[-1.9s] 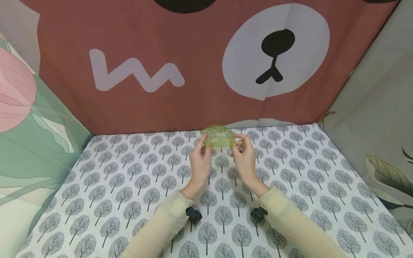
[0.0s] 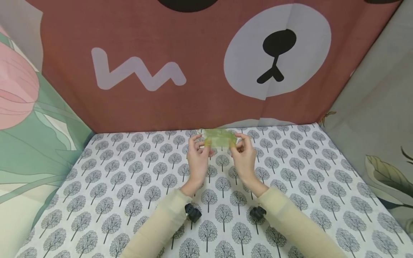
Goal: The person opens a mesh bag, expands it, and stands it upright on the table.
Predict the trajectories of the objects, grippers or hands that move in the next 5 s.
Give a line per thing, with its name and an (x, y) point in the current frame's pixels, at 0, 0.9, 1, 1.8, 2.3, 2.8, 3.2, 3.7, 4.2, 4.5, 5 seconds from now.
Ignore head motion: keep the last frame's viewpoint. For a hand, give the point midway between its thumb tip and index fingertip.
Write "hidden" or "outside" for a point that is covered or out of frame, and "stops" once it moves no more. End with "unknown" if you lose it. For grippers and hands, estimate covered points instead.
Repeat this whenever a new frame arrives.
green mesh drawstring bag: (219, 138) (218, 138) (218, 137) (217, 135) (217, 133) (218, 135) (219, 131) (219, 131) (219, 132) (216, 129) (210, 125)
left hand: (210, 140) (211, 144) (210, 143) (208, 139) (208, 138) (210, 137) (209, 138) (216, 146) (216, 146) (214, 145) (207, 142)

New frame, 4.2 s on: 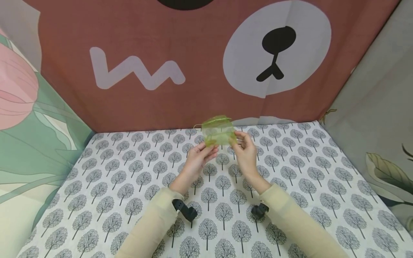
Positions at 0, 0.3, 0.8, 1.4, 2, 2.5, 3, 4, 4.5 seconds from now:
green mesh drawstring bag: (218, 130) (215, 127) (209, 124) (216, 129) (212, 136) (214, 141) stops
left hand: (216, 144) (213, 143) (207, 141) (211, 141) (210, 144) (216, 147) stops
right hand: (234, 136) (233, 137) (228, 141) (231, 143) stops

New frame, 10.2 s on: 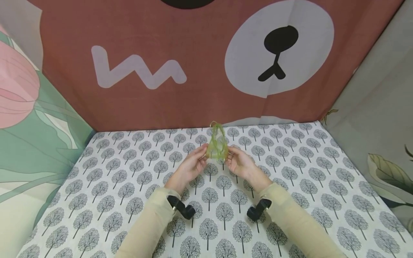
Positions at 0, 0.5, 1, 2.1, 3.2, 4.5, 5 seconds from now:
right hand: (228, 147) (228, 148) (228, 148) (229, 147) (227, 148) (223, 151) (221, 154)

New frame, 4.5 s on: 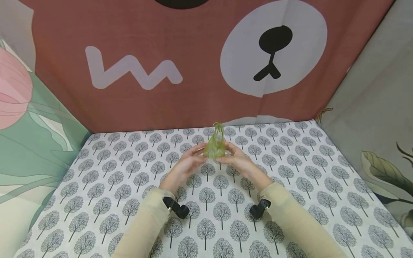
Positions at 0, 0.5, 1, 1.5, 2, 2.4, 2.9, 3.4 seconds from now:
green mesh drawstring bag: (216, 143) (213, 147) (211, 149) (210, 150) (210, 151) (211, 152) stops

